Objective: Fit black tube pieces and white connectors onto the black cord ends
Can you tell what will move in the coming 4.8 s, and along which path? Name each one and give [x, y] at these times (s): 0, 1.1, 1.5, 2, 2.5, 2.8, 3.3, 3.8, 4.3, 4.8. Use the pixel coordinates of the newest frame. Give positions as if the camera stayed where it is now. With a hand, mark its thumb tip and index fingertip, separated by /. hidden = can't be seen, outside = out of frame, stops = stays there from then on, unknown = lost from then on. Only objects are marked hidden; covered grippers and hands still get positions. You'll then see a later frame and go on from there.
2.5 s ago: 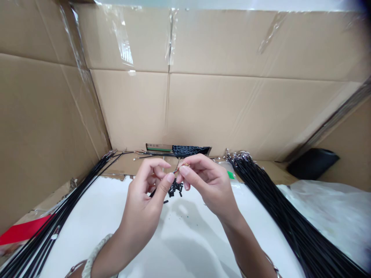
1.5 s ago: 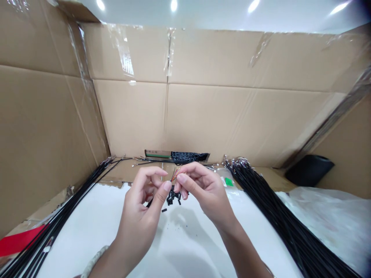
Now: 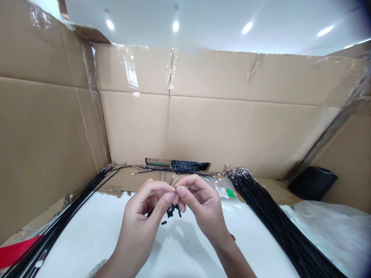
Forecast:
black cord with coloured wire ends: [152, 210] [149, 197] [150, 198] [148, 198] [150, 196] [149, 197] [149, 196] [149, 197] [149, 197] [151, 194]
left hand: [173, 189]/[177, 198] [161, 187]/[167, 192] [161, 187]/[167, 192] [160, 187]/[166, 192] [163, 187]/[166, 191] [163, 187]/[166, 193] [163, 186]/[165, 193] [162, 187]/[166, 190] [163, 187]/[166, 192] [163, 189]/[167, 194]

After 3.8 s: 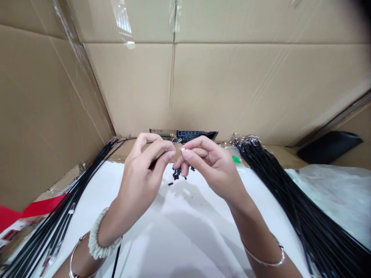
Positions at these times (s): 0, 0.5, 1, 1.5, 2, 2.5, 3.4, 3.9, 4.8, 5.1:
black cord with coloured wire ends: [155, 161] [156, 161] [158, 158] [159, 159] [158, 158] [167, 165] [165, 161] [162, 162] [160, 162] [159, 160]
small white connector: [183, 150] [182, 151] [181, 152] [180, 154] [181, 154] [192, 164] [193, 164] [191, 163] [190, 161] [187, 163]
left hand: [169, 151]/[174, 154] [170, 151]/[174, 156] [171, 153]/[175, 158] [171, 153]/[175, 159] [171, 152]/[175, 157] [183, 160]/[186, 167] [184, 151]/[179, 157] [181, 150]/[176, 156] [179, 148]/[175, 155] [177, 147]/[170, 147]
right hand: [182, 149]/[184, 154] [182, 150]/[185, 155] [180, 152]/[183, 157] [179, 155]/[183, 161] [184, 149]/[181, 155] [185, 144]/[183, 144] [184, 146]/[185, 151] [182, 146]/[184, 151] [180, 148]/[182, 151] [181, 152]/[181, 155]

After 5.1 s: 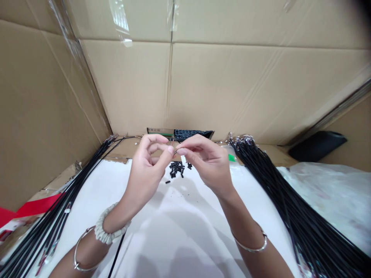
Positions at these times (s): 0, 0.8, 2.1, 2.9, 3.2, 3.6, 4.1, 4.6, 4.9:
small white connector: [183, 160] [187, 158] [183, 149] [182, 149] [182, 149] [180, 150] [178, 150] stops
left hand: [173, 145]/[166, 145] [178, 148]/[174, 151] [170, 149]/[174, 151] [169, 150]/[171, 150] stops

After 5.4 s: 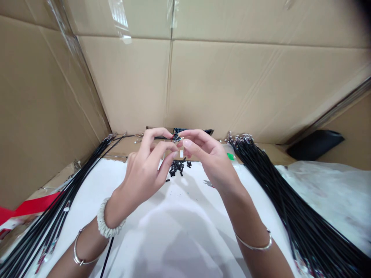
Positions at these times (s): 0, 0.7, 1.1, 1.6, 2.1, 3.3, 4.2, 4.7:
black cord with coloured wire ends: [161, 161] [163, 158] [156, 155] [152, 156] [154, 158] [159, 162] [164, 164] [166, 165]
small white connector: [181, 154] [185, 155] [181, 140] [181, 140] [182, 141] [185, 144] [193, 154] [194, 158]
left hand: [173, 151]/[174, 151] [179, 152]/[179, 154] [171, 145]/[173, 141] [167, 145]/[170, 145] [173, 150]/[173, 148] [175, 154]/[177, 155] [184, 158]/[176, 158] [192, 161]/[177, 159]
right hand: [181, 140]/[179, 137] [180, 139]/[181, 145] [178, 141]/[179, 144] [180, 141]/[179, 145] [182, 143]/[183, 145] [184, 144]/[183, 147] [190, 152]/[187, 156] [192, 156]/[187, 159]

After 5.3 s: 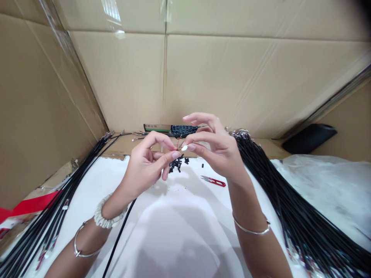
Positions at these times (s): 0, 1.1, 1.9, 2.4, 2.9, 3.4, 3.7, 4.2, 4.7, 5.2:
small white connector: [185, 148] [185, 152] [180, 149] [183, 142] [184, 142] [183, 140] [183, 141] [183, 147] stops
left hand: [184, 151]/[171, 150] [180, 152]/[178, 153] [171, 149]/[174, 153] [170, 150]/[175, 153] [170, 150]/[176, 151] [174, 153]/[179, 154] [174, 154]/[180, 154] [170, 152]/[174, 155] stops
right hand: [184, 146]/[179, 149] [183, 150]/[182, 153] [179, 151]/[182, 157] [184, 144]/[183, 153] [176, 147]/[178, 153] [180, 143]/[180, 152] [182, 141]/[180, 152] [181, 147]/[183, 157] [180, 148]/[184, 160] [180, 149]/[184, 161]

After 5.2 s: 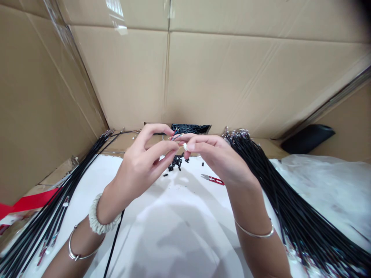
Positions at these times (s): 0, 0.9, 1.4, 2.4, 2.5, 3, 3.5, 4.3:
black cord with coloured wire ends: [159, 160] [157, 159] [158, 159] [157, 161] [156, 160] [153, 158] [152, 159] [150, 160]
right hand: [183, 146]/[187, 158] [177, 149]/[182, 162] [176, 148]/[180, 164] [176, 151]/[180, 164] [177, 150]/[178, 162] [177, 145]/[175, 162] stops

